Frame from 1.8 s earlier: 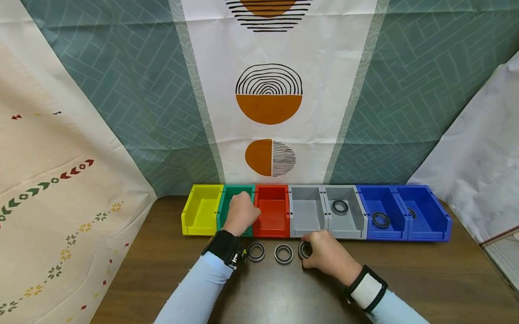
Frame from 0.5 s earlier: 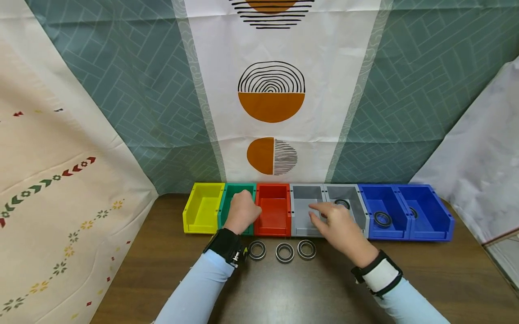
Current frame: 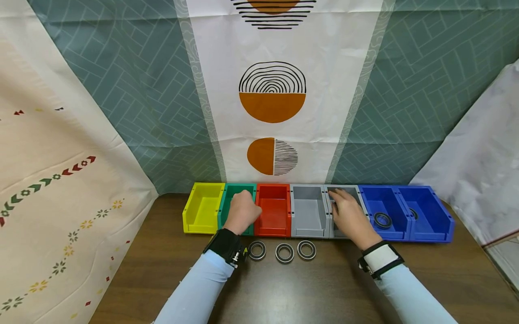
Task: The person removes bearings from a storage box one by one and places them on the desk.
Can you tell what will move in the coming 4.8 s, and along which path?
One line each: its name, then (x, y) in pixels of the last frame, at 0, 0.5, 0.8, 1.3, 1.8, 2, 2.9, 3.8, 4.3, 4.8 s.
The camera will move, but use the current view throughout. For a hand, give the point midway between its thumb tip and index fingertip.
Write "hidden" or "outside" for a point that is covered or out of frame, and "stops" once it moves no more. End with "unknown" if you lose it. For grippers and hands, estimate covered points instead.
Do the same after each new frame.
right hand: (329, 199) (332, 206) (333, 206) (336, 206) (338, 211) (338, 212) (336, 211) (337, 201) (334, 201) (330, 215)

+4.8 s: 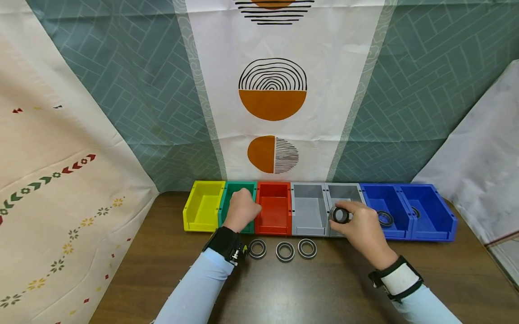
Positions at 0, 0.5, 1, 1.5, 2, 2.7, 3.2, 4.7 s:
black and silver ring bearing: (340, 215) (333, 234) (333, 245) (332, 249) stops
right hand: (331, 214) (324, 235) (324, 248) (324, 250) (325, 250) (328, 234) (355, 196) (375, 207)

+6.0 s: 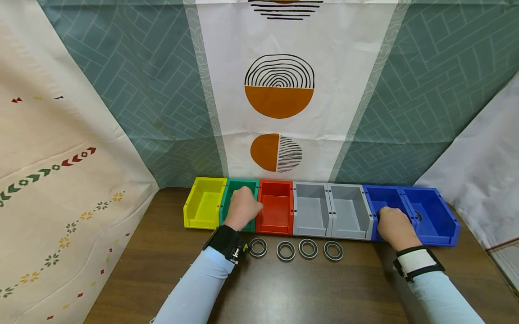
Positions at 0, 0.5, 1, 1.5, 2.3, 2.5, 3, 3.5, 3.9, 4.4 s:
black and silver ring bearing: hidden (382, 217) (383, 209) (391, 204) (381, 206) (377, 209) (374, 217) (368, 234) (363, 244) (359, 251)
right hand: (381, 222) (381, 224) (379, 207) (384, 202) (371, 204) (368, 205) (365, 215) (358, 233) (353, 244) (351, 252)

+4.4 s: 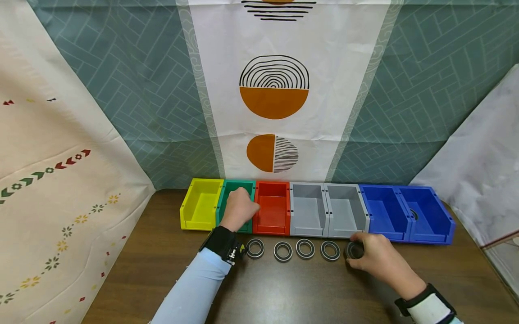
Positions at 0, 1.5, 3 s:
right hand: (348, 252) (346, 253) (413, 192)

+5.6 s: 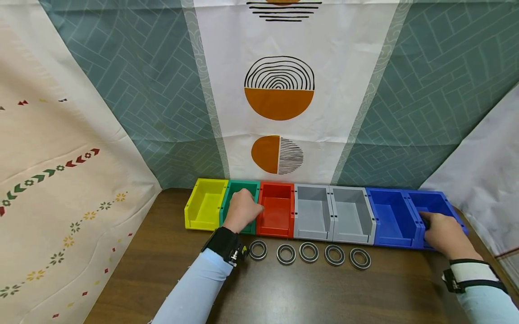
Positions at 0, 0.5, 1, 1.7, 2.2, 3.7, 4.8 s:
black and silver ring bearing: (427, 222) (430, 222) (440, 213) (429, 211) (420, 216) (403, 254) (397, 261)
right hand: (421, 224) (427, 223) (433, 212) (422, 210) (413, 216) (396, 254) (388, 261)

